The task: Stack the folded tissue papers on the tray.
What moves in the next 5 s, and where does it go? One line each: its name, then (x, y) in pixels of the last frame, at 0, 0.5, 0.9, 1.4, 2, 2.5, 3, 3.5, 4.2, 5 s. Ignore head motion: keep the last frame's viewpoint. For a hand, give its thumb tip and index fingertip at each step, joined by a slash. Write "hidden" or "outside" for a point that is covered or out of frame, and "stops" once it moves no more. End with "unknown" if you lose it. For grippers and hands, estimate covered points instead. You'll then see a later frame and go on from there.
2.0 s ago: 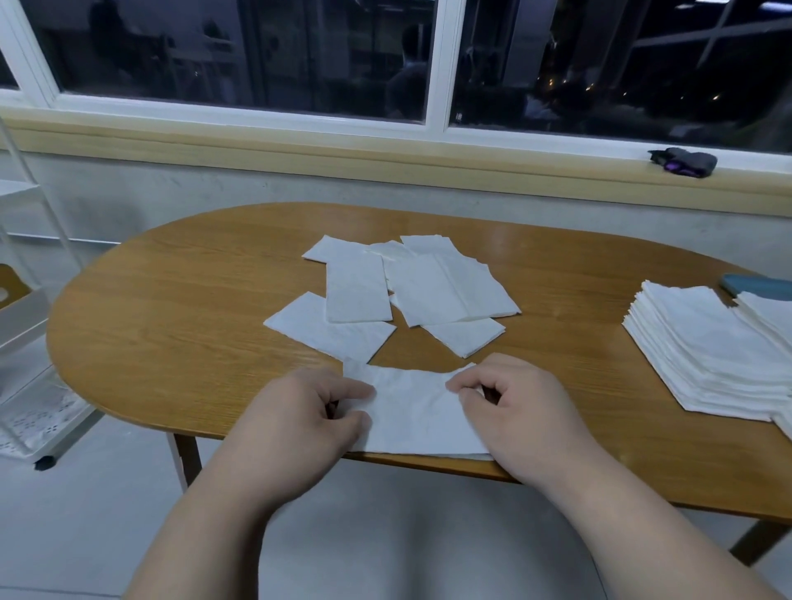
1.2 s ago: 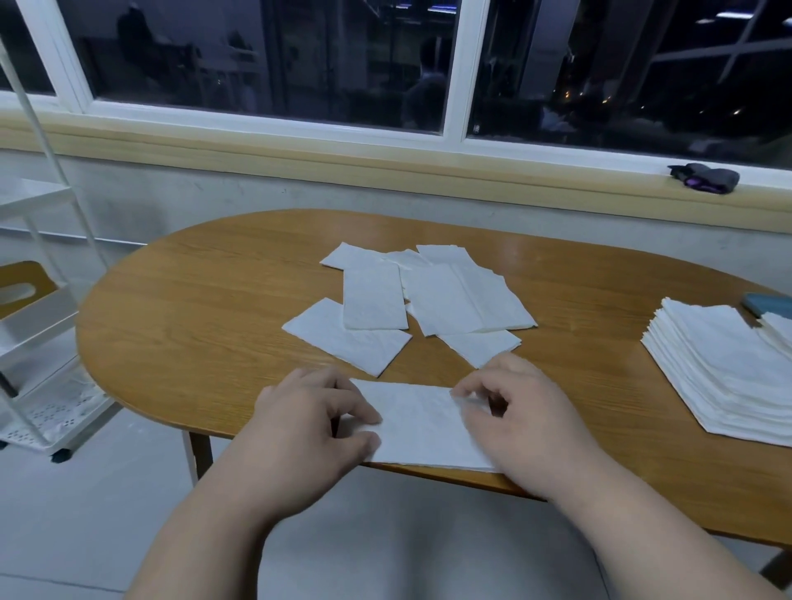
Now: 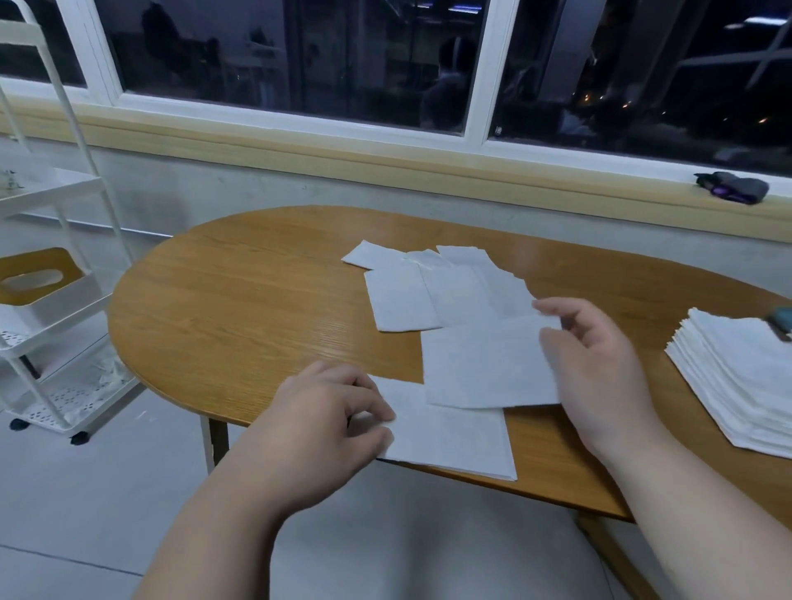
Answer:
small stack of folded white tissues: (436, 433) (436, 433) (436, 433) (430, 433) (430, 428) (423, 420) stops
folded white tissue: (490, 362) (471, 356) (438, 387) (429, 418) (430, 423) (421, 416) (421, 416) (421, 416) (421, 416) hidden
folded white tissue: (400, 298) (400, 298) (400, 298) (400, 298) (400, 298) (400, 298) (393, 300) (410, 302) (437, 357) (421, 407)
left hand: (394, 426)/(400, 421) (401, 380)/(387, 302) (387, 384)/(410, 356) (377, 404)/(392, 400) (387, 413)/(392, 417) (374, 402)/(380, 400) (372, 400)/(382, 395) (373, 399)/(385, 398) (370, 403)/(378, 406) (362, 402)/(385, 394)
right hand: (544, 329)/(528, 304) (504, 329)/(475, 327) (500, 357)/(477, 351) (487, 402)/(462, 404) (481, 402)/(466, 409) (423, 311)/(445, 321) (439, 306)/(435, 302) (456, 303)/(456, 306) (501, 363)/(478, 357) (474, 389)/(451, 386)

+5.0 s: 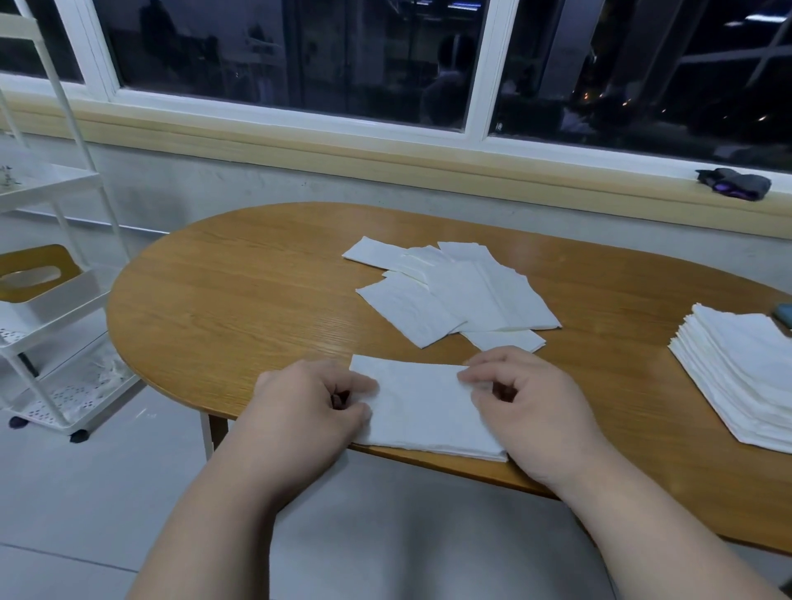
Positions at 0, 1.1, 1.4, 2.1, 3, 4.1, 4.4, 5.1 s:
small stack of folded white tissues: (423, 414) (433, 411) (433, 411) (433, 411) (433, 411) (482, 413) (484, 412) (478, 413)
folded white tissue: (410, 309) (410, 309) (409, 308) (523, 361) (498, 388) (475, 407) stops
left hand: (364, 398)/(387, 390) (368, 392)/(389, 390) (386, 392)/(404, 390) (442, 411)/(455, 408) (440, 412)/(437, 429) (441, 406)/(437, 418) (452, 399)/(450, 413) (450, 401)/(456, 392)
right hand: (477, 385)/(454, 382) (442, 315)/(459, 315) (455, 306)/(455, 305) (594, 360)/(560, 338) (561, 398)/(546, 377) (543, 407)/(529, 405) (544, 403)/(523, 406) (526, 392)/(511, 373)

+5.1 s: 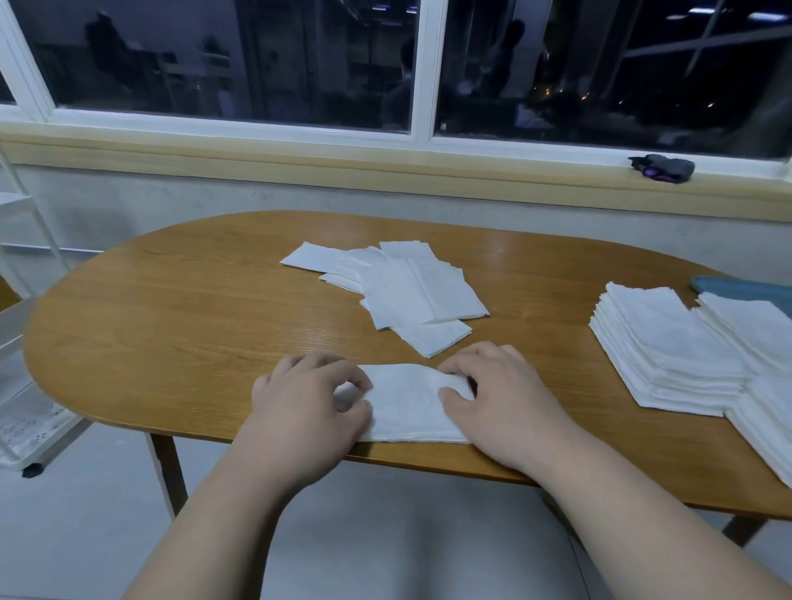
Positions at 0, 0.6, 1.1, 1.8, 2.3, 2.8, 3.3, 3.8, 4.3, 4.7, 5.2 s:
small stack of folded white tissues: (406, 403) (480, 421) (713, 433) (755, 413) outside stops
folded white tissue: (406, 401) (475, 417) (704, 428) (755, 409) outside outside hidden hidden hidden hidden hidden
folded white tissue: (396, 294) (396, 294) (396, 294) (396, 294) (396, 294) (396, 294) (390, 287) (402, 295) (480, 377) (498, 401) (505, 415)
left hand: (366, 394)/(372, 384) (449, 424)/(473, 404) (766, 437)/outside outside (752, 402)/(737, 384) (411, 371)/(405, 364) (365, 353)/(364, 347) (363, 352)/(362, 340) (433, 421)/(448, 406) (488, 447)/(488, 452) (479, 438)/(481, 424)
right hand: (441, 379)/(432, 362) (549, 425)/(573, 333) outside outside outside (486, 356)/(469, 352) (375, 319)/(384, 314) (406, 303)/(401, 317) (519, 426)/(518, 439) (547, 455)/(546, 459) (577, 436)/(588, 456)

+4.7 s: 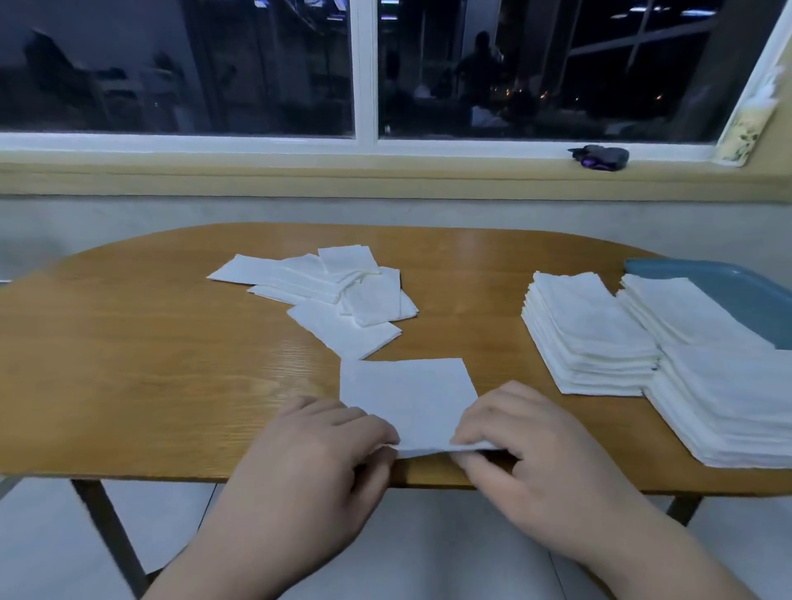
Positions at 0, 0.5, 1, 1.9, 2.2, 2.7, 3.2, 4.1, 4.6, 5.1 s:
folded white tissue: (408, 403) (412, 418) (403, 408) (414, 440) (408, 453) (376, 449) (362, 440) (352, 425) stops
folded white tissue: (375, 297) (375, 297) (375, 297) (375, 297) (375, 297) (375, 297) (375, 297) (367, 298) (379, 295) (452, 372)
left hand: (388, 454)/(393, 459) (374, 447)/(383, 430) (373, 446)/(375, 388) (378, 486)/(389, 483) (356, 441)/(367, 437) (334, 434)/(358, 422) (309, 434)/(319, 436) (306, 417)/(314, 406) (307, 421)/(313, 412) (338, 449)/(341, 448)
right hand: (453, 455)/(453, 460) (481, 433)/(491, 452) (439, 374)/(436, 388) (430, 509)/(438, 464) (449, 443)/(449, 450) (419, 415)/(405, 414) (413, 422)/(401, 401) (386, 301)/(409, 315) (412, 283)/(412, 289) (486, 366)/(470, 364)

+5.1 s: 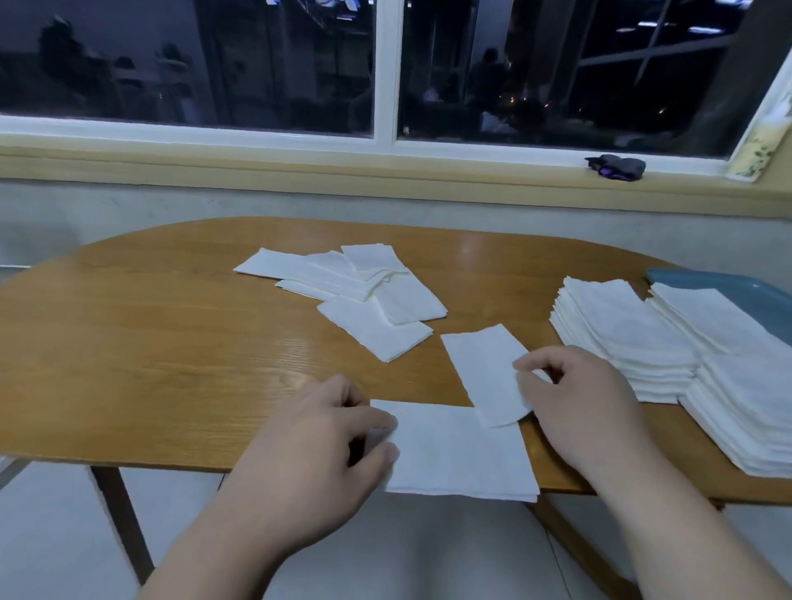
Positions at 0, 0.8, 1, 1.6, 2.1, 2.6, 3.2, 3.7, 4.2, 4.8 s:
folded white tissue: (493, 374) (459, 402) (459, 434) (446, 441) (409, 416) (409, 416) (409, 416) hidden hidden hidden
folded white tissue: (410, 298) (410, 298) (410, 298) (410, 298) (404, 298) (414, 295) (473, 347) (454, 433) (448, 438) (415, 427)
left hand: (390, 446)/(386, 445) (364, 396)/(368, 331) (392, 414)/(407, 378) (384, 433)/(390, 420) (352, 410)/(359, 398) (353, 413)/(363, 401) (377, 391)/(387, 387) (395, 420)/(405, 346) (385, 423)/(410, 424) (359, 414)/(375, 407)
right hand: (527, 369)/(512, 366) (520, 382)/(493, 368) (513, 397)/(482, 390) (470, 376)/(457, 380) (434, 309)/(446, 318) (452, 291)/(451, 291) (534, 336)/(517, 301) (510, 405)/(482, 375) (503, 404)/(475, 387) (435, 305)/(442, 315)

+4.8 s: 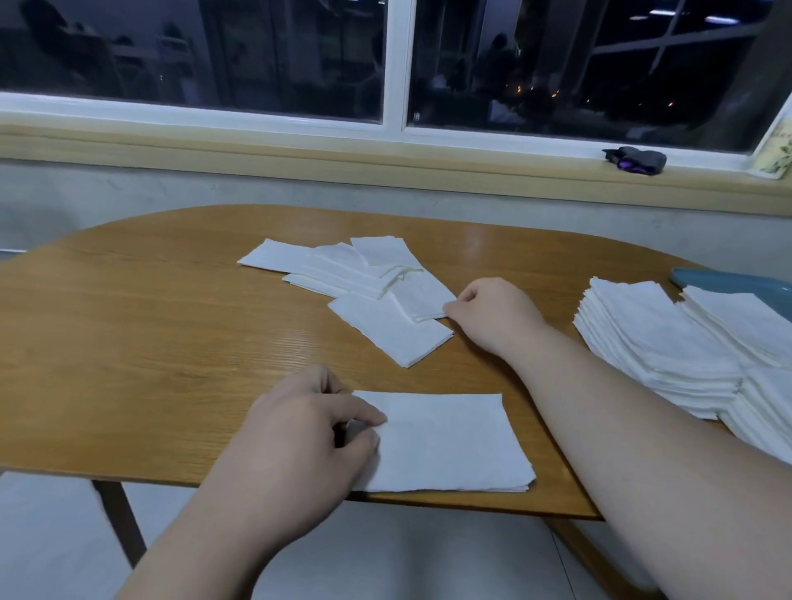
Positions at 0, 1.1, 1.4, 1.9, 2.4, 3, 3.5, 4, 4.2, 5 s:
folded white tissue: (422, 296) (484, 345) (442, 423) (444, 437) (435, 444) (416, 439) stops
folded white tissue: (390, 329) (390, 329) (390, 329) (390, 329) (390, 329) (390, 329) (393, 328) (397, 329) (403, 330) (423, 318)
left hand: (376, 426)/(393, 419) (376, 427)/(395, 419) (347, 426)/(375, 438) (356, 424)/(338, 455) (377, 456)/(376, 423) (369, 454)/(374, 435) (365, 448)/(370, 419) stops
right hand: (453, 304)/(460, 314) (557, 328)/(533, 327) (508, 394)/(488, 395) (499, 385)/(476, 375) (483, 398)/(463, 391) (430, 342)/(441, 355) (448, 322)/(451, 331) (465, 320)/(457, 330) (462, 310)/(458, 320) (480, 302)/(446, 294)

